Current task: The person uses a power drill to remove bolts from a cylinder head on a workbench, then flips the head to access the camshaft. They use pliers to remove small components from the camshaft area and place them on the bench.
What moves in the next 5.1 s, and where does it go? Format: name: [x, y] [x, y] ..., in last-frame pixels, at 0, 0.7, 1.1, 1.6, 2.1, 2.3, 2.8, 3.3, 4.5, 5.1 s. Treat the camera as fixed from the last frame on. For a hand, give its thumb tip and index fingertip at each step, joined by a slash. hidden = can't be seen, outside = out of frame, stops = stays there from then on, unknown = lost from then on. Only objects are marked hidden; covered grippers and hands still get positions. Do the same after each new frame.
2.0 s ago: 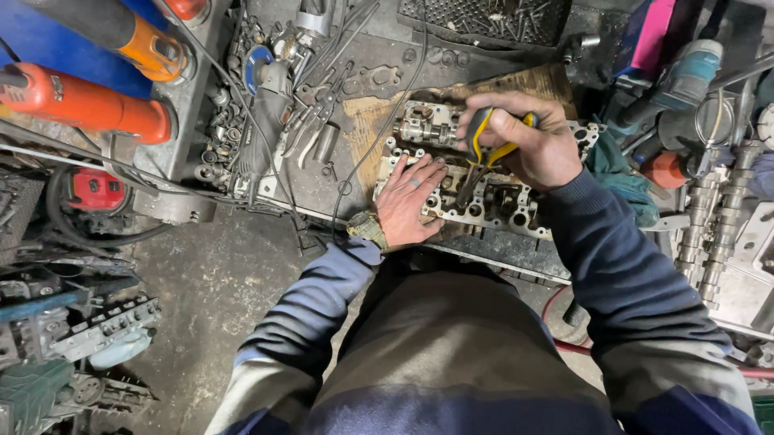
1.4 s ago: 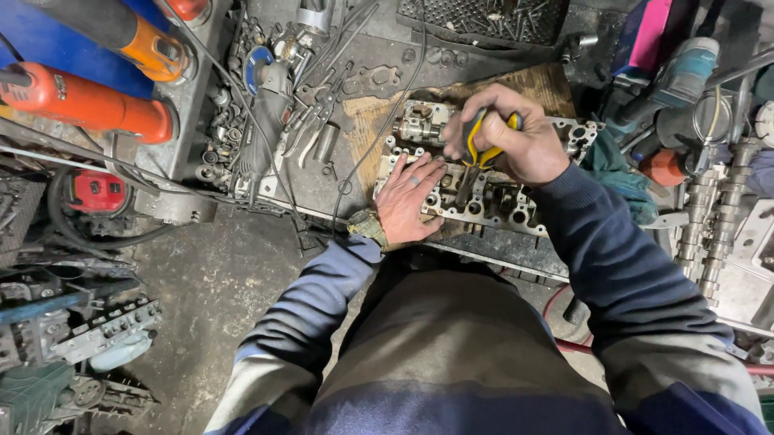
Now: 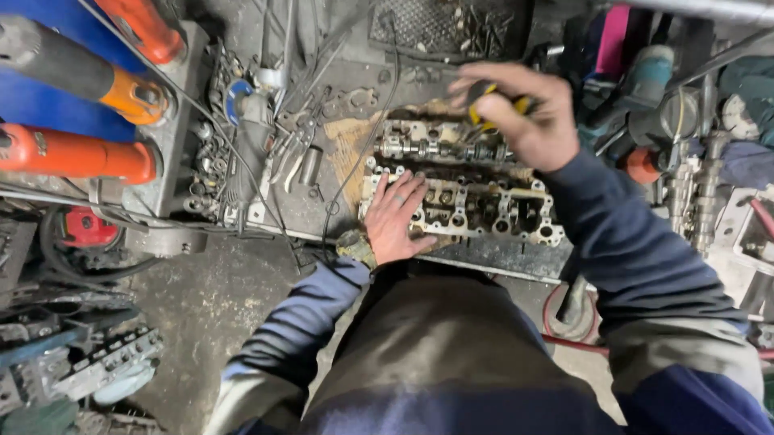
yellow-handled long-nose pliers: [486, 121] [525, 200] [520, 199] [561, 159] [486, 68] [482, 66] [497, 106] [487, 103] [534, 181] [530, 182]
left hand: [432, 240]/[427, 185] [477, 254]/[486, 214] [477, 251]/[482, 210] [472, 251]/[475, 182] [487, 246]/[482, 178] [488, 248]/[482, 182] [483, 251]/[477, 190] stops
right hand: [478, 104]/[465, 70] [546, 159]/[529, 135] [533, 161]/[529, 156] [590, 96]/[575, 107] [425, 122]/[425, 118] [444, 108]/[439, 106] [499, 65]/[504, 57] [488, 112]/[478, 102] [541, 146]/[518, 129] [544, 140]/[504, 148]

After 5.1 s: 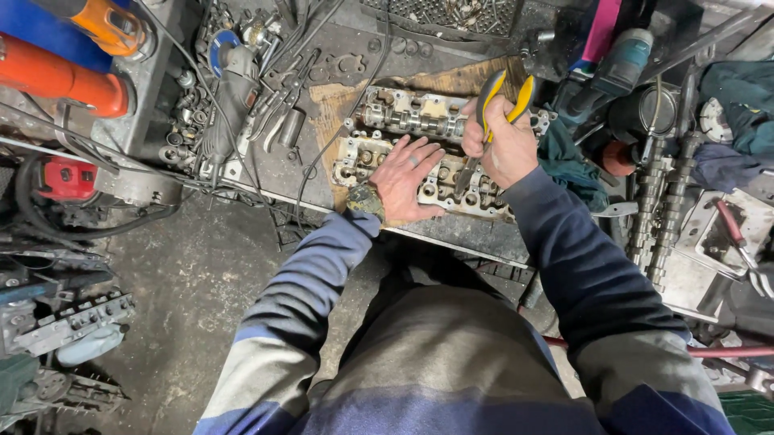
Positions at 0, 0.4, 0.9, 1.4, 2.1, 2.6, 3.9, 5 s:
yellow-handled long-nose pliers: [486, 140] [484, 133] [499, 108] [413, 72] [508, 73] [542, 153] [539, 152] [493, 21]
right hand: [501, 96]/[465, 105] [513, 77]/[467, 110] [554, 42]/[503, 92] [380, 100]/[383, 80] [489, 49]/[477, 40] [558, 119]/[533, 103] [567, 113]/[526, 135] [475, 35]/[466, 6]

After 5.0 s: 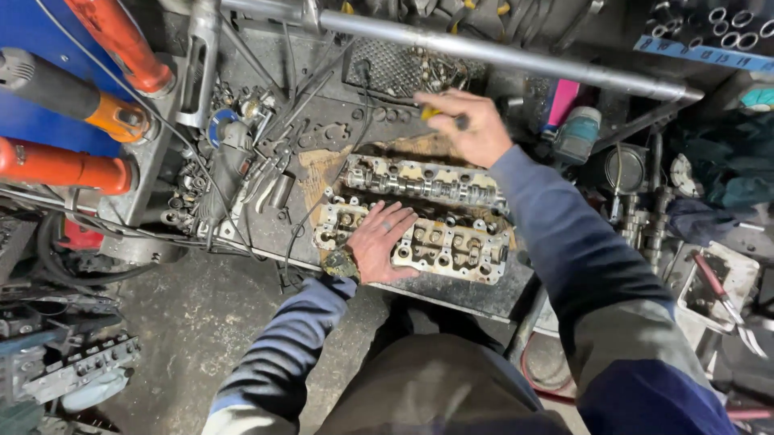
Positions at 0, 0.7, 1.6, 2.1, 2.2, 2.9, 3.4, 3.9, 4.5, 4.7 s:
yellow-handled long-nose pliers: [443, 111] [517, 222] [498, 225] [515, 165] [482, 140] [508, 159] [534, 218] [507, 222] [508, 238] [510, 236]
left hand: [420, 276]/[416, 216] [418, 273]/[416, 217] [419, 277]/[417, 218] [419, 271]/[412, 215] [419, 272]/[412, 216] [420, 278]/[413, 218] [421, 275]/[416, 216] [483, 239]/[499, 232] [483, 242]/[496, 240] [480, 244]/[496, 236]
right hand: [429, 122]/[419, 98] [527, 196]/[511, 171] [500, 187]/[478, 203] [517, 124]/[500, 142] [458, 141]/[459, 139] [501, 152]/[504, 102] [516, 208]/[548, 188] [490, 201]/[533, 202] [527, 210]/[529, 170] [529, 208]/[524, 172]

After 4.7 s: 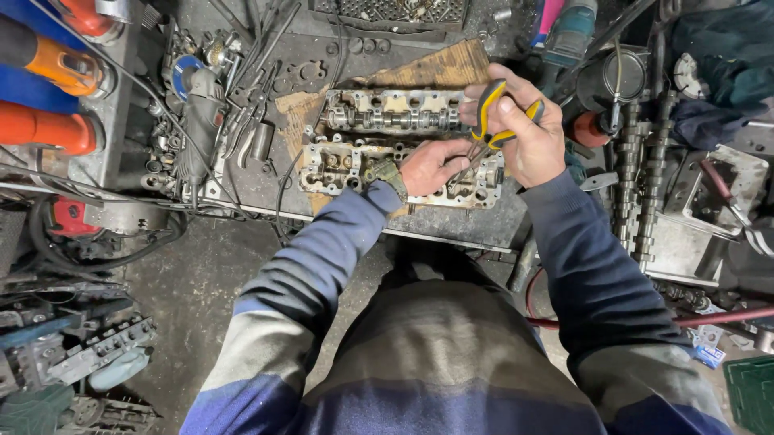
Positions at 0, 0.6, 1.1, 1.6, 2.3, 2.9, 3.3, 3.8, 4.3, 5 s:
yellow-handled long-nose pliers: [486, 143] [490, 134] [484, 136] [489, 140] [353, 47] [358, 31] [397, 99] [373, 126] [316, 125] [299, 124]
left hand: [461, 165]/[477, 154] [464, 162]/[477, 146] [460, 164]/[471, 150] [461, 169]/[472, 154] [386, 156]/[366, 127] [368, 162]/[359, 135] [351, 177]/[366, 141] [308, 160]/[312, 125] [336, 160]/[338, 149] [325, 158]/[331, 147]
right hand: [502, 106]/[495, 69] [526, 84]/[499, 58] [521, 89]/[485, 62] [525, 87]/[489, 95] [337, 47]/[315, 25] [342, 32]/[320, 2] [410, 46]/[395, 2] [387, 90]/[380, 48] [304, 90]/[286, 68] [271, 71]/[267, 84]

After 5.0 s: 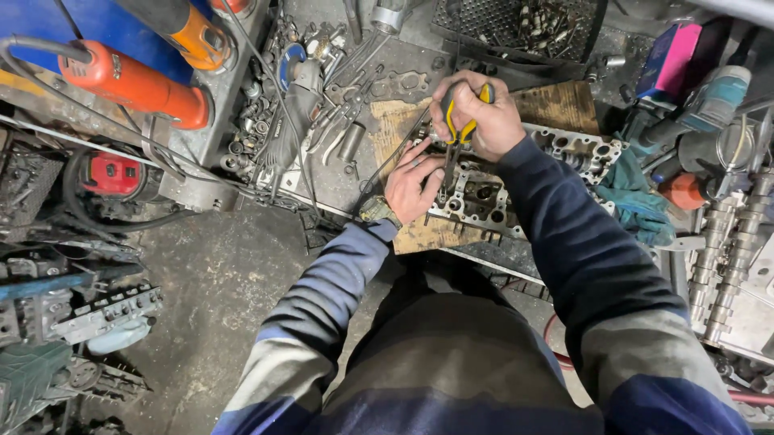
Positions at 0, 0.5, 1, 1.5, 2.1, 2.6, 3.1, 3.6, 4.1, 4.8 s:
yellow-handled long-nose pliers: [457, 141] [520, 46] [446, 54] [538, 108] [689, 258] [631, 221] [618, 241] [618, 241] [616, 242] [654, 291]
aluminium cylinder head with camshaft: [514, 179] [514, 179] [514, 179] [514, 179] [523, 182] [515, 173] [536, 180] [547, 178] [545, 165] [545, 165]
left hand: [440, 174]/[448, 164] [418, 164]/[424, 131] [417, 162]/[424, 132] [425, 163]/[428, 128] [403, 156]/[419, 138] [398, 167]/[405, 167] [400, 171]/[408, 162] [402, 163]/[405, 159] [531, 199]/[525, 174] [606, 283]/[617, 260]
right hand: [458, 87]/[440, 97] [525, 3]/outside [433, 92]/[406, 73] [540, 97]/[519, 70] [746, 221]/[736, 213] [631, 210]/[664, 200] [600, 211]/[609, 239] [597, 219]/[598, 222] [613, 250]/[609, 247] [651, 304]/[646, 293]

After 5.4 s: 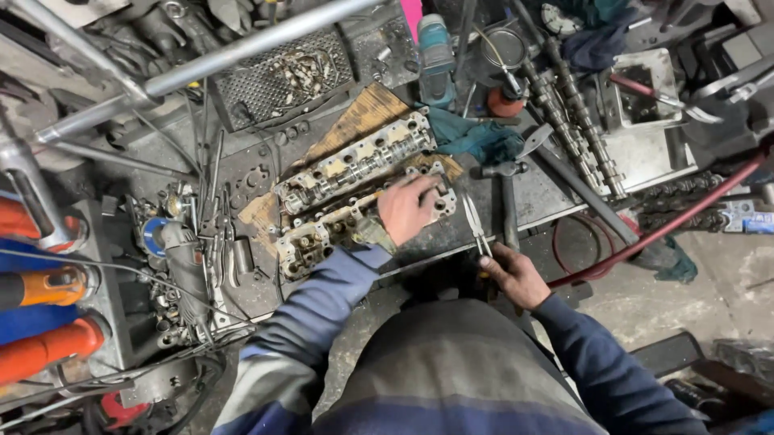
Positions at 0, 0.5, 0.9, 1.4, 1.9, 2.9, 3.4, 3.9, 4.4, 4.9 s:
yellow-handled long-nose pliers: [485, 254] [482, 248] [493, 242] [484, 245] [484, 246] [496, 246] [484, 254] [485, 251] [495, 247] [492, 236]
left hand: [436, 193]/[436, 184] [435, 169]/[445, 169] [453, 168]/[440, 177] [458, 178]/[455, 175] [452, 178]/[450, 175] [450, 181]/[464, 172] [459, 179]/[468, 173] [444, 164]/[453, 156] [391, 124]/[388, 115] [354, 131]/[340, 123]
right hand: [479, 259]/[484, 265] [482, 247]/[483, 245] [488, 235]/[494, 235] [477, 237]/[483, 253] [462, 247]/[480, 245] [471, 257]/[494, 252] [472, 258]/[486, 243] [469, 261]/[481, 256] [481, 264]/[493, 261] [477, 244]/[491, 226]

